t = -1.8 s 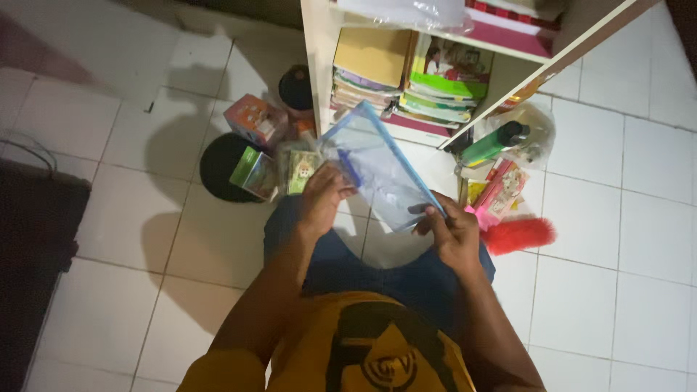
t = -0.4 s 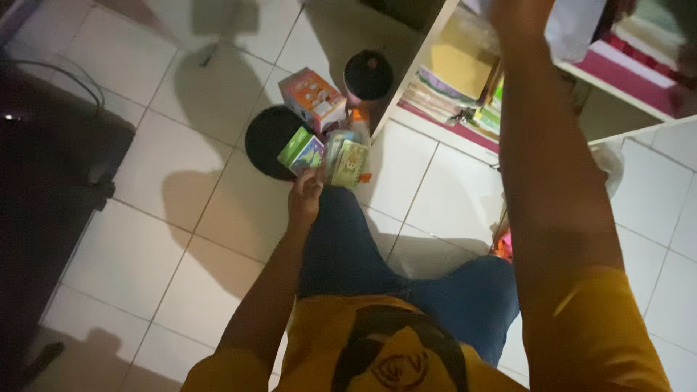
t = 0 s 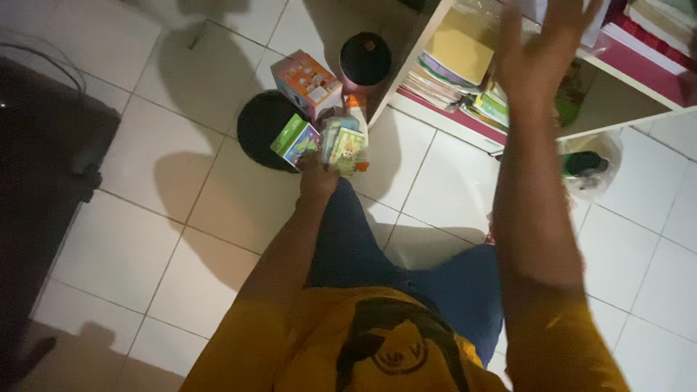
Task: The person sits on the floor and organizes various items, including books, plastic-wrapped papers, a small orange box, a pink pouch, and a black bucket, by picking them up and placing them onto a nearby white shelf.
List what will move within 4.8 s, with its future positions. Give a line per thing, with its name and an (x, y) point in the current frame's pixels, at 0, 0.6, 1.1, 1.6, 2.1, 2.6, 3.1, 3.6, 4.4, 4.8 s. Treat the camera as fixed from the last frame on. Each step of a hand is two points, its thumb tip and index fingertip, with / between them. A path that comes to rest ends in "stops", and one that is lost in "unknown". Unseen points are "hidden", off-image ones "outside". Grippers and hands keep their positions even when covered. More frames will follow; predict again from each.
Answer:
small green notebook with plastic case: (345, 149) (352, 159) (368, 167) (435, 212) outside outside outside hidden hidden hidden
green puzzle box: (296, 142) (296, 142) (296, 142) (296, 142) (296, 142) (296, 142) (296, 142) (296, 142) (308, 134) (402, 167)
left hand: (335, 169)/(318, 150) (332, 160)/(322, 154) (345, 173)/(333, 157) (406, 217)/(404, 188) (401, 168)/(394, 132) (368, 189)/(358, 165) (368, 192)/(360, 169) (323, 173)/(314, 159) (295, 145)/(291, 138) (373, 156)/(376, 138)
right hand: (507, 36)/outside (402, 227)/(408, 209) (402, 219)/(410, 201) (442, 232)/(462, 201) (654, 48)/(685, 8) outside outside (423, 148)/(451, 109) (399, 220)/(406, 198) (438, 207)/(435, 181)

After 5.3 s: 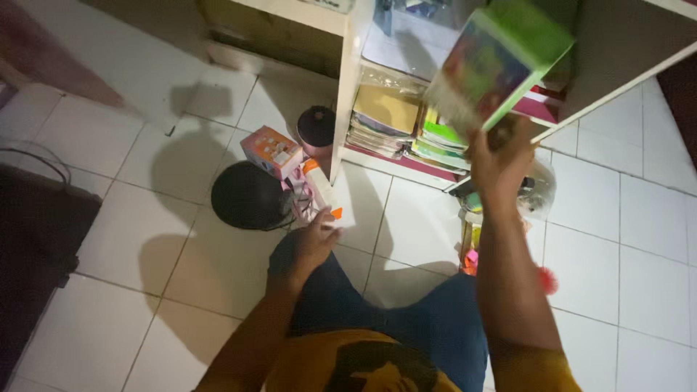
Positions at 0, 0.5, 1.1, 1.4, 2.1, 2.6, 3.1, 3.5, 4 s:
green puzzle box: (495, 68) outside hidden hidden hidden hidden hidden hidden hidden
orange toy box with chef pictures: (271, 150) (271, 150) (271, 150) (271, 150) (302, 190) (386, 222) (455, 30) (449, 49) (447, 45)
left hand: (341, 230)/(329, 207) (344, 234)/(331, 213) (321, 208)/(311, 201) (283, 177)/(286, 183) (305, 231)/(305, 221) (345, 261)/(341, 222) (338, 246)/(326, 221) (336, 235)/(322, 224) (354, 223)/(346, 214)
right hand: (477, 129)/(495, 112) (466, 18)/(478, 6) (474, 41)/(476, 32) (414, 232)/(412, 233) (370, 261)/(368, 243) (402, 257)/(408, 220) (458, 74)/(485, 30) (454, 76)/(459, 54) (400, 262)/(397, 254)

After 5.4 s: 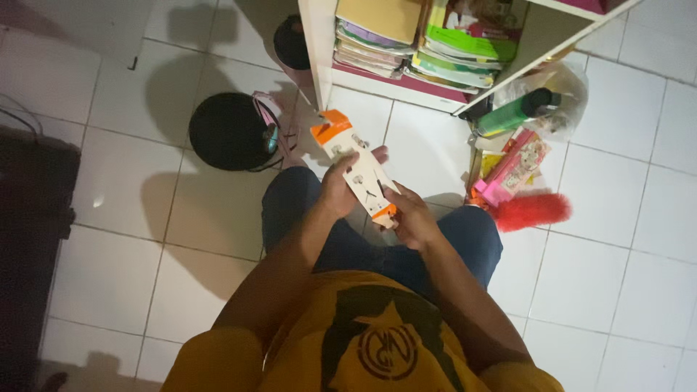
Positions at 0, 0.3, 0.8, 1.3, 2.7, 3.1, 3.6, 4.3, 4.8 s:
slim white box with orange ends: (355, 169) (367, 177) (388, 221) (334, 166) (339, 151) (353, 162) stops
small black item with cord loop: hidden hidden hidden (388, 218) (418, 187) (414, 183) outside (500, 33) (492, 62)
left hand: (355, 155)/(373, 149) (390, 187)/(385, 169) (407, 218)/(400, 199) (307, 149)/(339, 150) (333, 159)/(312, 152) (347, 174)/(329, 138) (334, 187)/(322, 161) (336, 185)/(325, 160) (337, 192)/(323, 168)
right hand: (387, 189)/(375, 187) (402, 188)/(380, 189) (404, 187)/(380, 193) (405, 195)/(385, 198) (420, 200)/(416, 176) (417, 183)/(411, 162) outside (496, 59)/(492, 44) (486, 67)/(478, 52)

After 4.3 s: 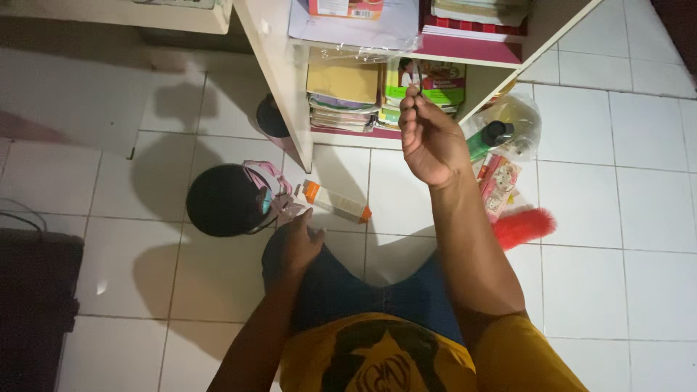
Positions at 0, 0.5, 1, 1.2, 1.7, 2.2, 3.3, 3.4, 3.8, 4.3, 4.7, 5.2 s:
small black item with cord loop: (418, 83) (417, 103) hidden hidden hidden hidden hidden hidden hidden hidden hidden hidden
pink-trimmed clear pouch: (272, 187) (272, 187) (272, 187) (272, 187) (272, 187) (272, 187) (272, 187) (272, 187) (265, 195) (353, 250) (374, 277) (462, 69)
round black bucket with teal tag: (227, 200) (227, 200) (227, 200) (227, 200) (227, 200) (227, 200) (220, 219) stops
left hand: (323, 228)/(309, 207) (324, 233)/(309, 214) (326, 234)/(310, 213) (321, 229)/(303, 211) (245, 243)/(236, 247) (235, 221)/(239, 241) (220, 252)/(223, 257) (233, 243)/(231, 246) (301, 206)/(299, 196) (329, 237)/(336, 237) (326, 219)/(337, 230) (327, 246)/(324, 226)
right hand: (421, 101)/(415, 91) (413, 108)/(405, 98) outside (414, 89)/(407, 87) (385, 255)/(377, 247) (330, 247)/(331, 236) (342, 248)/(343, 238) (340, 246)/(341, 236) (335, 241)/(335, 232) (353, 270)/(347, 234) (388, 275)/(362, 268) (474, 93)/(476, 77)

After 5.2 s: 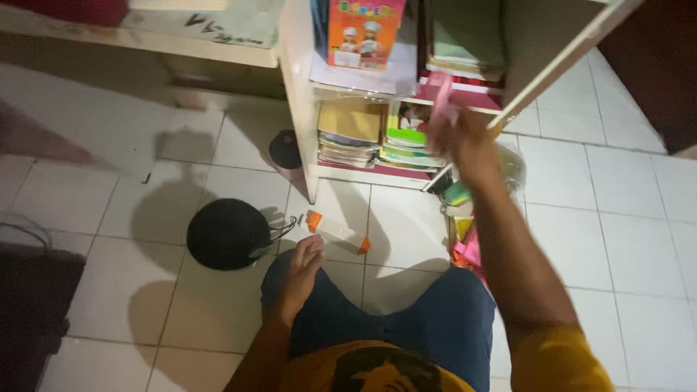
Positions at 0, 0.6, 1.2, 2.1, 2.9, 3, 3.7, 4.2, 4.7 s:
pink-trimmed clear pouch: (440, 100) (412, 68) stops
round black bucket with teal tag: (228, 234) (228, 234) (228, 234) (215, 243) (286, 229) (320, 228) (399, 242) (347, 267) (391, 224)
left hand: (322, 252)/(320, 236) (272, 279)/(272, 271) (278, 260)/(271, 256) (237, 258)/(218, 276) (286, 268)/(287, 263) (318, 272)/(322, 269) (309, 245)/(325, 237) (328, 244)/(356, 243) (328, 253)/(361, 248)
right hand: (450, 119)/(452, 108) (426, 128)/(430, 111) (369, 292)/(364, 283) (363, 295)/(357, 287) (353, 289)/(348, 266) (356, 289)/(354, 266) (448, 301)/(437, 283) (414, 312)/(396, 292) (414, 274)/(406, 269)

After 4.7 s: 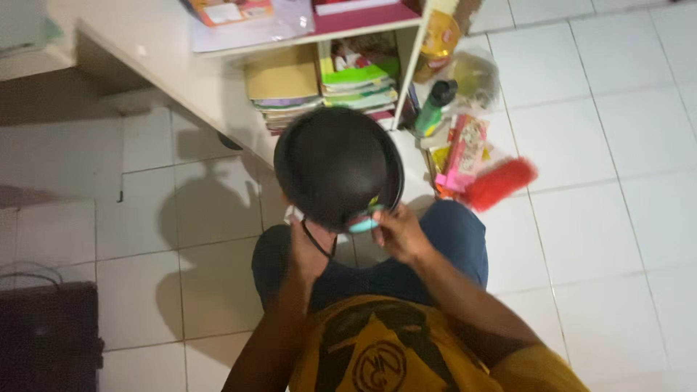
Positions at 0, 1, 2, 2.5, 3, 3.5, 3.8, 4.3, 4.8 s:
round black bucket with teal tag: (339, 170) (316, 207) (360, 72) (335, 70) stops
pink Hello Kitty pencil case: (463, 154) (463, 154) (463, 154) (463, 154) (462, 156) (451, 164) (411, 123) (349, 64) (361, 52)
left hand: (283, 216)/(323, 201) (300, 246)/(321, 219) (344, 180)/(327, 157) (377, 223)/(359, 201) (374, 226)/(359, 204) (383, 201)/(368, 178) (385, 188)/(385, 172) (345, 135)/(343, 120) (365, 139)/(354, 102)
right hand: (373, 214)/(369, 211) (347, 233)/(335, 237) (363, 81)/(385, 67) (450, 178)/(456, 177) (452, 170)/(462, 177) (450, 199)/(444, 195) (412, 184)/(408, 171) (382, 145)/(378, 117) (392, 130)/(386, 107)

